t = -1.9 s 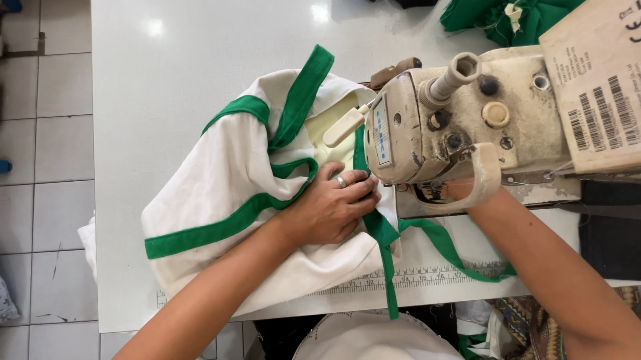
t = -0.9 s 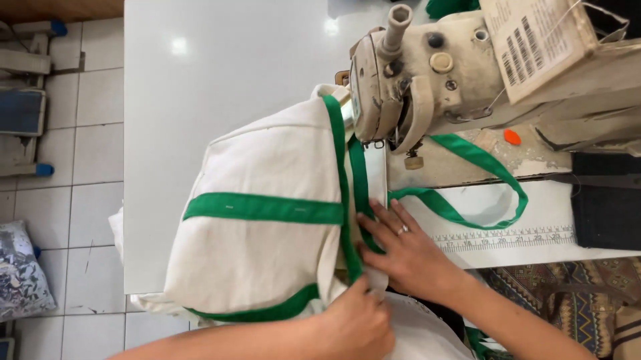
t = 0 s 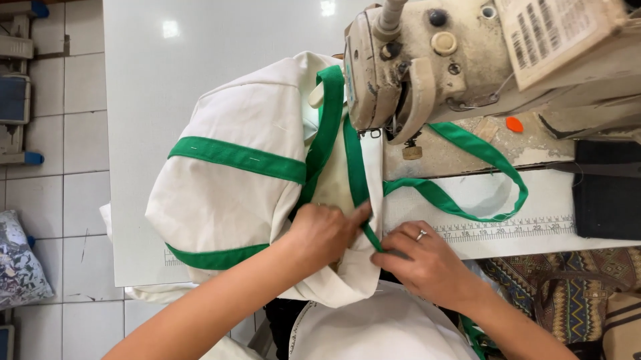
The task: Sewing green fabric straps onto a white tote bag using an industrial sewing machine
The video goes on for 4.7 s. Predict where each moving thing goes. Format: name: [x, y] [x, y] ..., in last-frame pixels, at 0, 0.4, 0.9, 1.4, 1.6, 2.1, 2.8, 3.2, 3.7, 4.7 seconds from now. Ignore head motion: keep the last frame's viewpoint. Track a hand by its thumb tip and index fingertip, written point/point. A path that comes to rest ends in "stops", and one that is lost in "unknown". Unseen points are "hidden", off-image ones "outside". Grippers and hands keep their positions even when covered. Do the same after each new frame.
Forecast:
white tote bag with green straps: [268, 180] [270, 171] [266, 165] [263, 163] stops
left hand: [351, 229]/[371, 198] [338, 248]/[355, 221] [352, 227]/[356, 211] [347, 231]/[352, 225] [350, 237]/[344, 233] [365, 222]/[354, 224] [365, 220]/[355, 225] [365, 224]/[355, 227] [343, 228]/[350, 220] [341, 225]/[346, 223]
right hand: [386, 255]/[375, 258] [358, 274]/[341, 267] [373, 250]/[356, 243] [381, 207]/[363, 208] [376, 205]/[364, 209] [368, 210]/[368, 208] [369, 209]/[371, 205] [362, 209]/[368, 204] [361, 206]/[368, 202] [355, 208]/[358, 202]

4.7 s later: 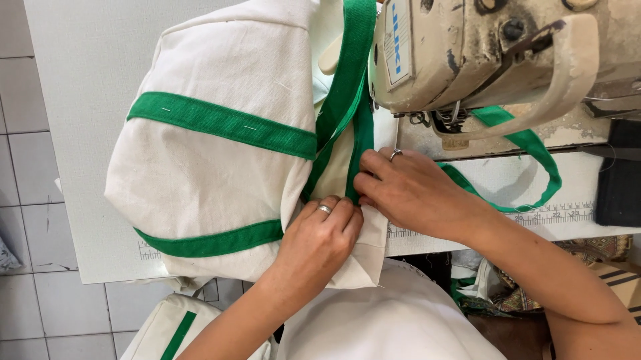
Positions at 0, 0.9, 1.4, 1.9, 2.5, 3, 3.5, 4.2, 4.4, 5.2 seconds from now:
white tote bag with green straps: [253, 138] [264, 151] [271, 134] [270, 128] [268, 119] [268, 119] [266, 120] stops
left hand: [350, 216]/[354, 212] [366, 232]/[363, 225] [383, 207]/[389, 165] [380, 220]/[387, 163] [370, 207]/[379, 176] [369, 215]/[380, 179] [368, 212]/[379, 178] [362, 208]/[375, 176] stops
right hand: [365, 196]/[369, 189] [374, 220]/[370, 208] [380, 223]/[377, 215] [382, 215]/[376, 205] [385, 209]/[379, 196] [397, 150]/[388, 132] [402, 148]/[395, 131] [419, 129]/[407, 115] [419, 132]/[407, 112] [399, 159]/[412, 116]

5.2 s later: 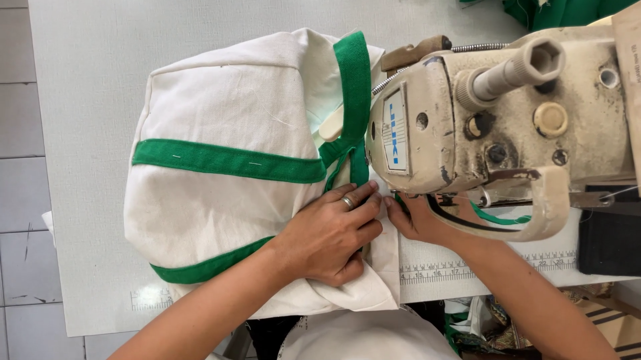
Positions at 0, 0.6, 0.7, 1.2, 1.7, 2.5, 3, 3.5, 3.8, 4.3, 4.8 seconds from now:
white tote bag with green straps: [260, 170] [262, 158] [264, 159] [265, 154] [263, 136] [265, 134] [266, 138] [264, 133] [269, 150] [260, 186] [261, 187]
left hand: [357, 260]/[373, 229] [358, 245]/[375, 214] [358, 245]/[375, 212] [358, 245]/[371, 208] [357, 221]/[370, 194] [355, 242]/[370, 206] [357, 243]/[372, 209] [371, 203]/[368, 201] [362, 251]/[360, 255] [387, 280]/[360, 269] [394, 280]/[388, 274]
right hand: [391, 205]/[402, 166] [381, 200]/[388, 178] [381, 199]/[386, 178] [379, 201]/[376, 181] [377, 192]/[368, 174] [397, 213]/[377, 196] [393, 211]/[369, 196] [399, 217]/[370, 207] [397, 218]/[368, 210] [401, 218]/[384, 219] [396, 231]/[383, 233]

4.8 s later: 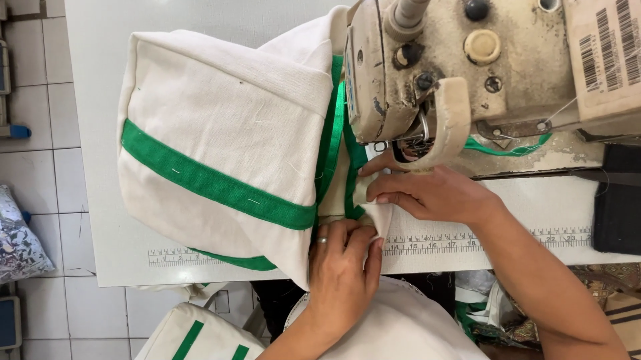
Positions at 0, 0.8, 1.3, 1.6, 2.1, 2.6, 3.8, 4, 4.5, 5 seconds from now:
white tote bag with green straps: [252, 150] [249, 149] [251, 145] [258, 137] [261, 125] [256, 101] [251, 70] [248, 59] [227, 173] [231, 160]
left hand: [378, 241]/[372, 236] [365, 242]/[352, 245] [352, 260]/[355, 223] [361, 269]/[357, 262] [363, 236]/[360, 190] [354, 221]/[361, 173] [353, 191]/[352, 158] [332, 138]/[325, 113] [335, 319]/[329, 316] [339, 202]/[347, 189]
right hand: [382, 195]/[371, 198] [357, 196]/[364, 186] [390, 241]/[360, 213] [378, 228]/[362, 214] [378, 230]/[363, 220] [383, 206]/[362, 199] [379, 174]/[357, 153] [367, 167]/[347, 147] [381, 178]/[357, 159] [371, 231]/[360, 220]

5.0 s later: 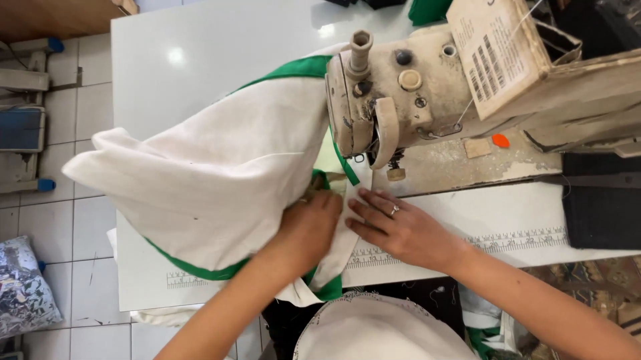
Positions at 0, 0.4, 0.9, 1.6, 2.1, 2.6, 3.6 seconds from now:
white tote bag with green straps: [240, 180] [239, 175] [246, 190] [242, 174] [240, 165] [244, 176] [270, 184]
left hand: [334, 214]/[340, 203] [346, 196]/[363, 185] [353, 211]/[360, 183] [346, 184]/[355, 166] [337, 187]/[344, 173] [352, 227]/[349, 220] [344, 202]/[350, 196]
right hand: [360, 231]/[350, 224] [350, 236]/[344, 231] [378, 231]/[367, 226] [369, 206]/[361, 204] [370, 193]/[362, 194] [360, 223]/[357, 221] [364, 201]/[359, 196]

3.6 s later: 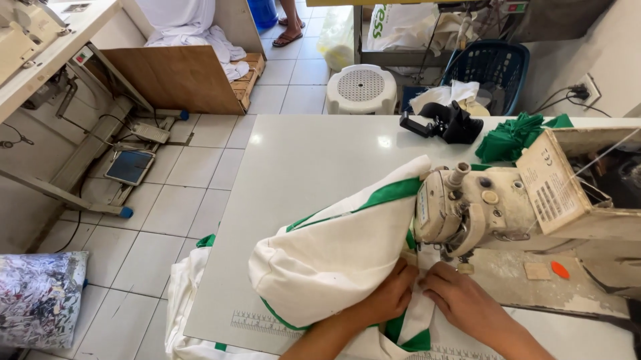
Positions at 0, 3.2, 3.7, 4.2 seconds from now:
dark metal scissors: outside outside outside [622, 322]
left hand: [410, 287]/[416, 282] [387, 313]/[386, 276] [400, 299]/[403, 287] [396, 292]/[404, 290]
right hand: [425, 292]/[421, 287] [449, 296]/[447, 291] unknown

